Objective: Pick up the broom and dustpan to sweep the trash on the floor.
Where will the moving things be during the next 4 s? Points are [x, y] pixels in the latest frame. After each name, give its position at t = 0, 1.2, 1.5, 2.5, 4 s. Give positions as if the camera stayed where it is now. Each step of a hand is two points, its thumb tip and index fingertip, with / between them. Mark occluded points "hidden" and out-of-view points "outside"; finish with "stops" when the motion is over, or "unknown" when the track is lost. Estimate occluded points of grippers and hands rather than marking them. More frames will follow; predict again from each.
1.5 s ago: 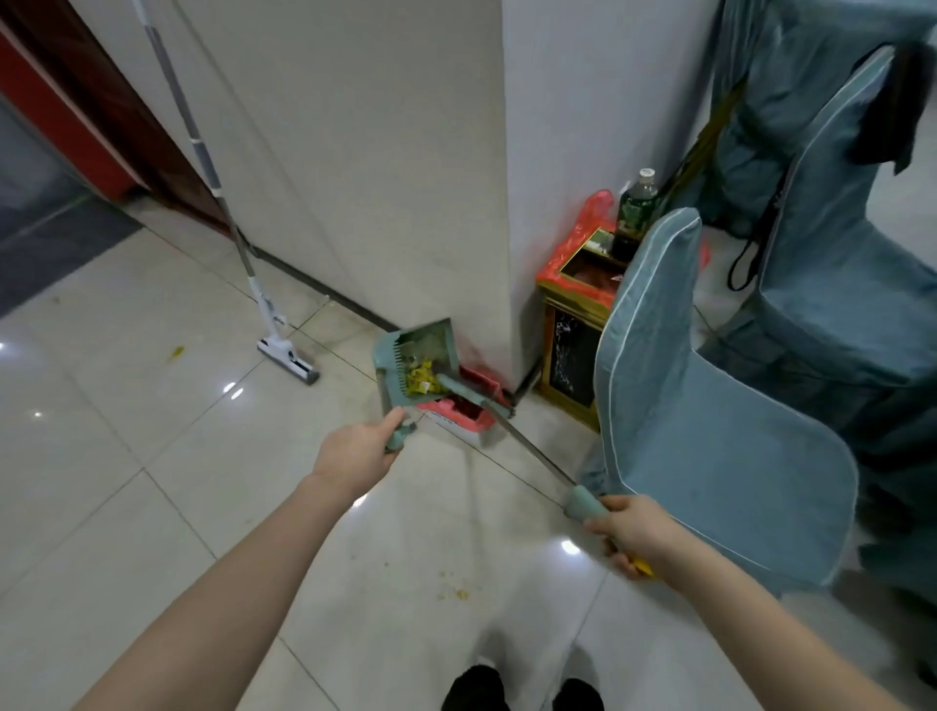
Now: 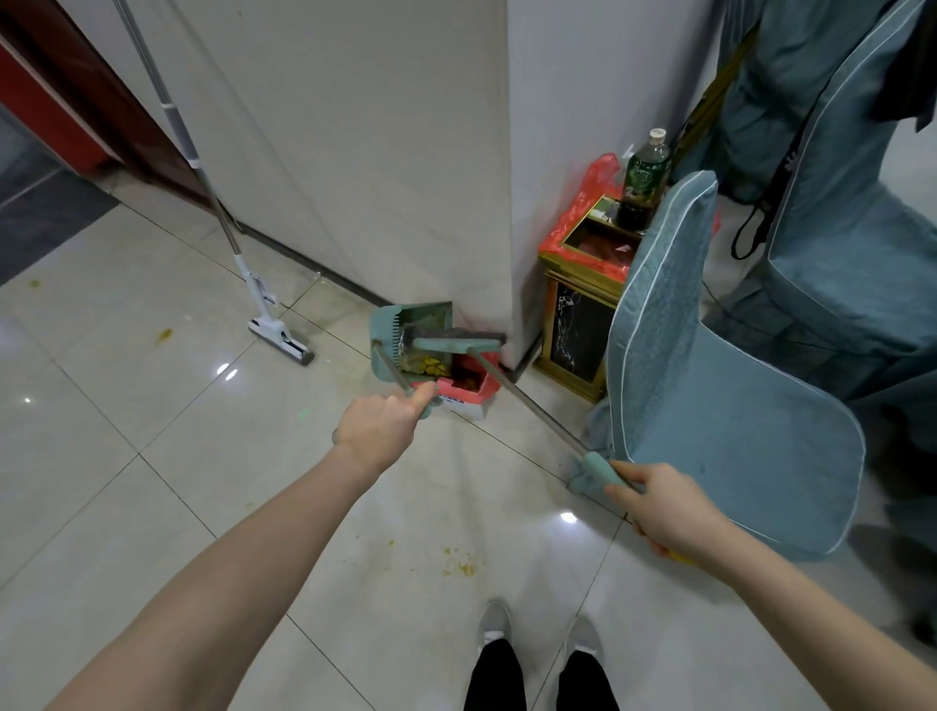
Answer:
teal long-handled dustpan: [406, 346] [413, 340] [416, 343] [413, 345] [229, 472]
teal broom with yellow tip: [539, 412] [520, 416] [551, 426] [532, 415] [377, 421]
left hand: [401, 411]/[419, 392] [404, 442]/[432, 425] [410, 448]/[428, 431] [401, 447]/[426, 433] [213, 513]/[205, 484]
right hand: [615, 484]/[597, 478] [574, 472]/[567, 466] [620, 500]/[605, 488] [603, 480]/[589, 467] [441, 448]/[431, 421]

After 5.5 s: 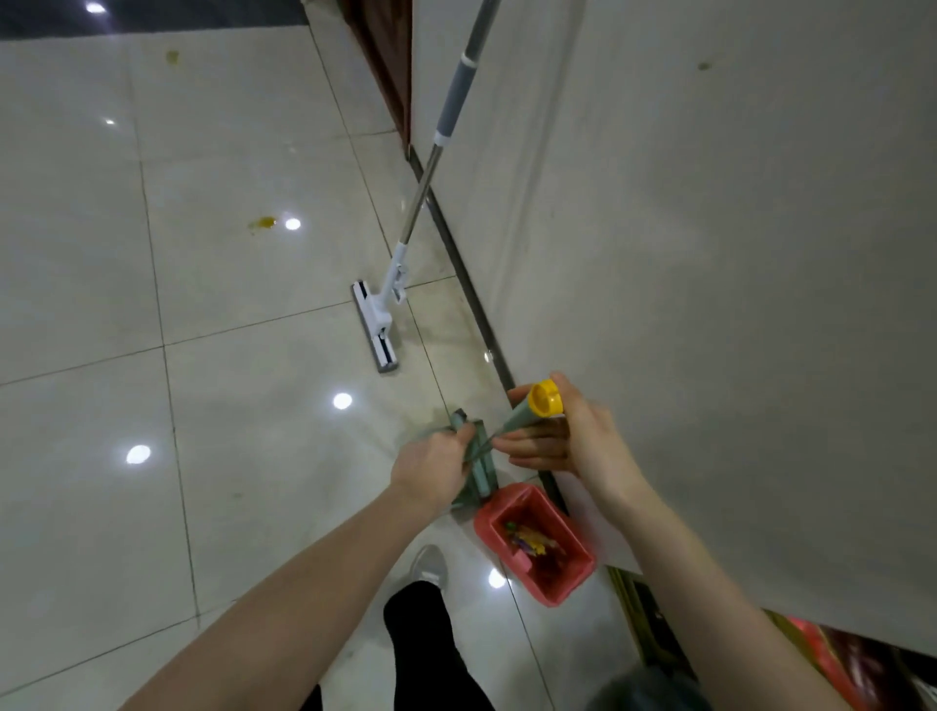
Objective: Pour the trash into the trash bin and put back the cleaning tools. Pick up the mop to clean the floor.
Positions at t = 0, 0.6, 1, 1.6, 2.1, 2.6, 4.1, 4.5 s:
teal long-handled dustpan: [467, 478] [441, 466] [440, 457] [441, 436] [345, 420] [423, 431] stops
teal broom with yellow tip: [501, 431] [496, 397] [489, 386] [446, 364] [406, 369] [349, 378] stops
white and gray sponge mop: [455, 100] [455, 100] [455, 100] [455, 100] [455, 100] [455, 100] [483, 88] [465, 81]
left hand: [468, 454]/[469, 426] [478, 433]/[488, 398] [480, 413]/[488, 393] [442, 403]/[442, 386] [394, 410]/[392, 360] [239, 338]/[264, 294] [459, 61]/[482, 53] [446, 54]/[453, 49]
right hand: [550, 371]/[506, 400] [548, 323]/[496, 355] [511, 305]/[477, 355] [460, 282]/[427, 329] [433, 280]/[393, 311] [362, 238]/[366, 240] outside outside

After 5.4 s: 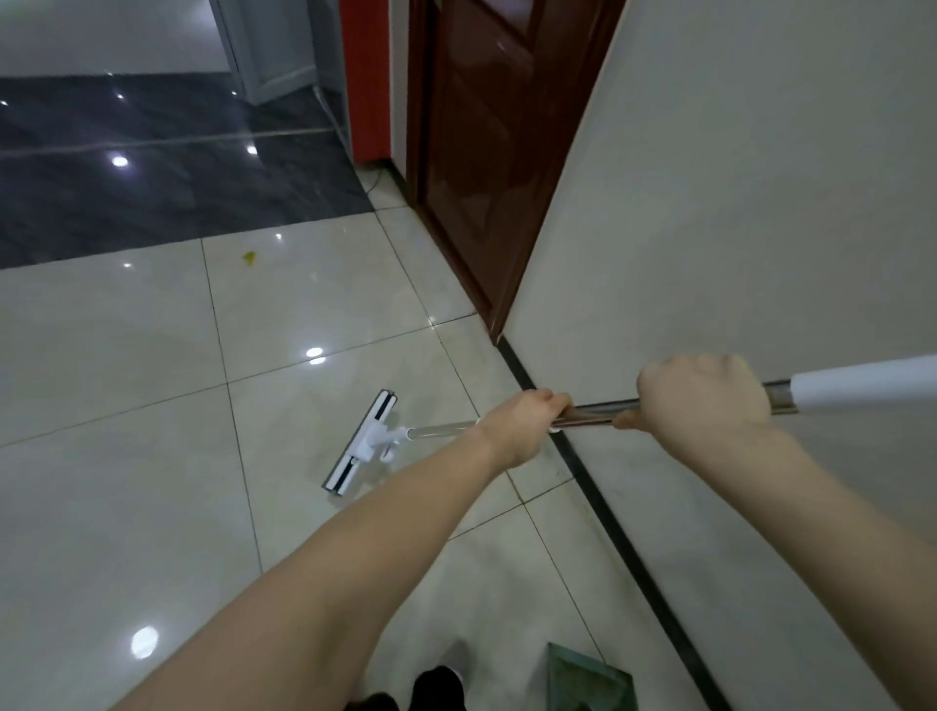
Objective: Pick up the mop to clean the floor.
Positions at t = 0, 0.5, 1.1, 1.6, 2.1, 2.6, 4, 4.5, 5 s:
white and gray sponge mop: [542, 419] [426, 565] outside outside outside [260, 399] [181, 129] [232, 168] [289, 232]
left hand: [533, 423]/[561, 411] [445, 605]/[470, 581] outside outside outside [287, 432]/[292, 436] [199, 133]/[195, 136] [273, 169]/[263, 173] [348, 218]/[323, 224]
right hand: [615, 401]/[643, 390] [506, 640]/[525, 638] outside outside outside [251, 505]/[257, 492] [187, 134]/[186, 136] [280, 164]/[274, 169] [384, 203]/[367, 212]

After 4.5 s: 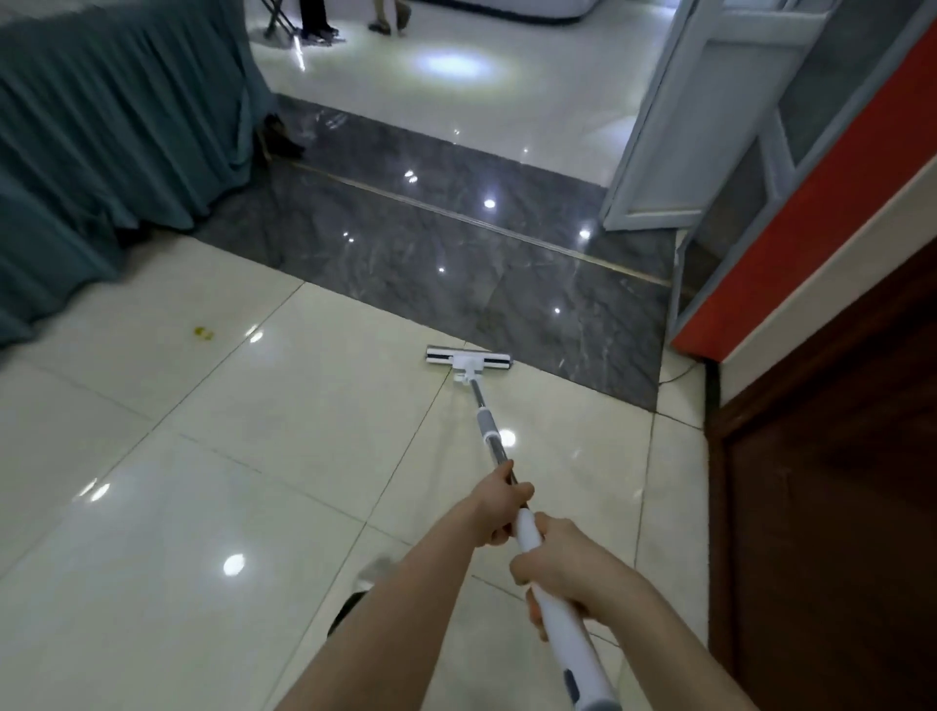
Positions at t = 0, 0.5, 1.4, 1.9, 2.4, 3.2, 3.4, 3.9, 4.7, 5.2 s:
white and gray sponge mop: [488, 424] outside outside outside [285, 543] [231, 208] [220, 177] [173, 114] [274, 65] [285, 37]
left hand: [528, 495]/[517, 466] outside outside outside [368, 583]/[368, 583] [288, 243]/[289, 245] [273, 210]/[274, 212] [221, 139]/[219, 143] [307, 82]/[303, 92] [303, 51]/[300, 65]
right hand: [527, 571]/[518, 545] outside unknown

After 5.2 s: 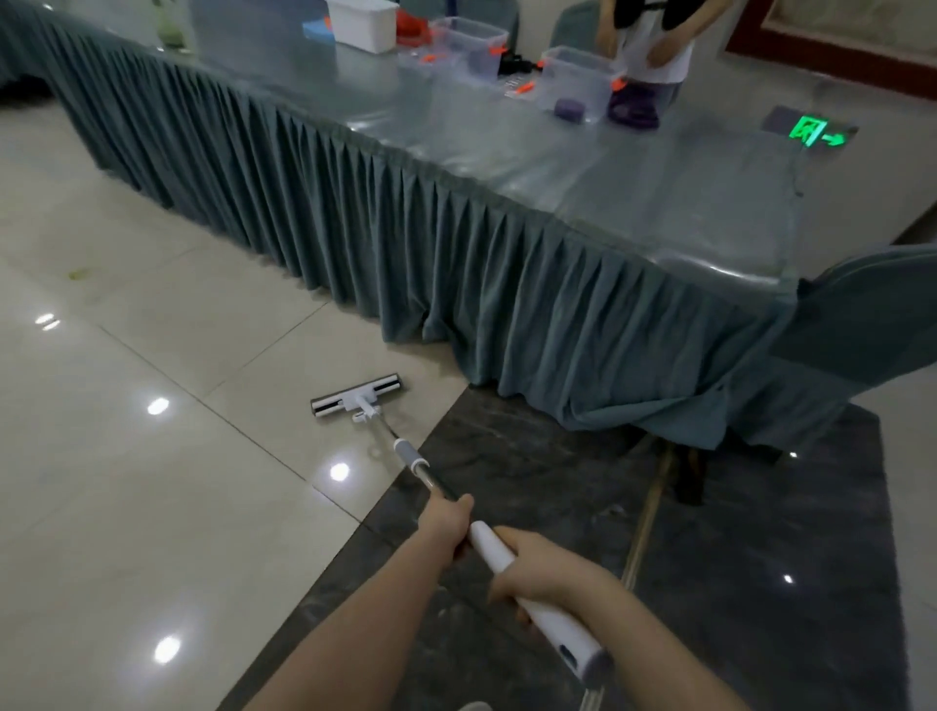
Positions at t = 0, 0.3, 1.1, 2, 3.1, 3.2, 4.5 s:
white and gray sponge mop: [410, 456] [495, 452] [554, 383] [302, 193] outside outside outside
left hand: [467, 498]/[457, 494] [533, 482]/[528, 484] [581, 416]/[576, 425] [343, 214]/[348, 219] [34, 112]/[40, 113] [14, 105]/[21, 107] outside
right hand: [494, 589]/[475, 534] [616, 561]/[579, 522] [662, 439]/[630, 428] [365, 222]/[353, 222] [44, 113]/[38, 118] [23, 107]/[19, 113] outside

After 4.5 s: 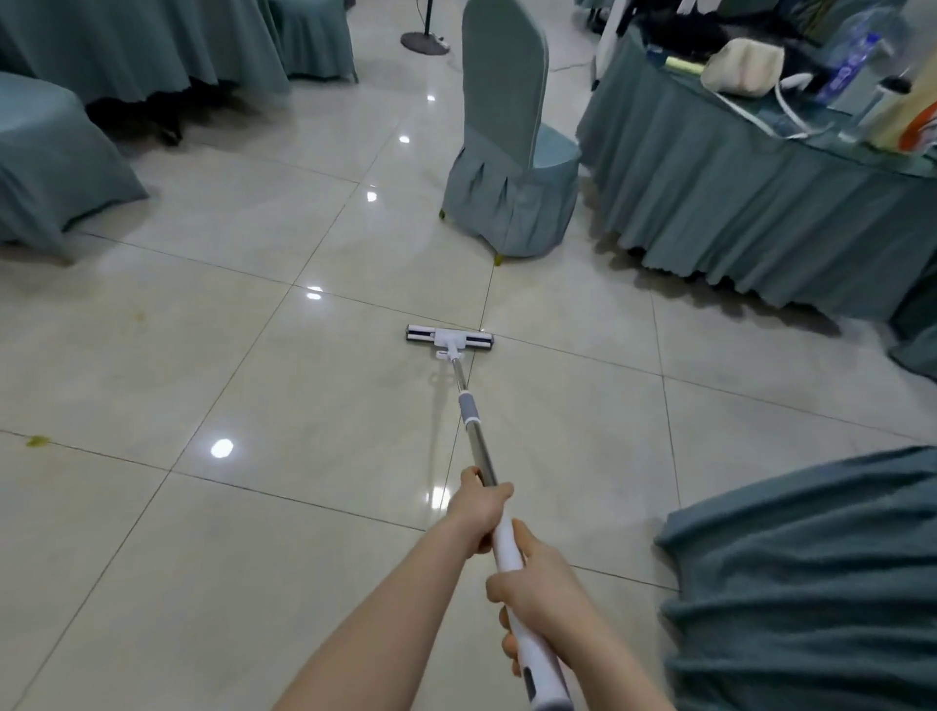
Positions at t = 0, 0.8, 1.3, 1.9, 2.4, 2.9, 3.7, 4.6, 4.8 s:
white and gray sponge mop: [468, 409] outside outside [334, 598] [251, 527] outside outside outside outside
left hand: [507, 488]/[490, 475] outside outside [428, 686]/[405, 637] [333, 596]/[323, 545] outside outside outside outside
right hand: [509, 589]/[482, 546] outside unknown

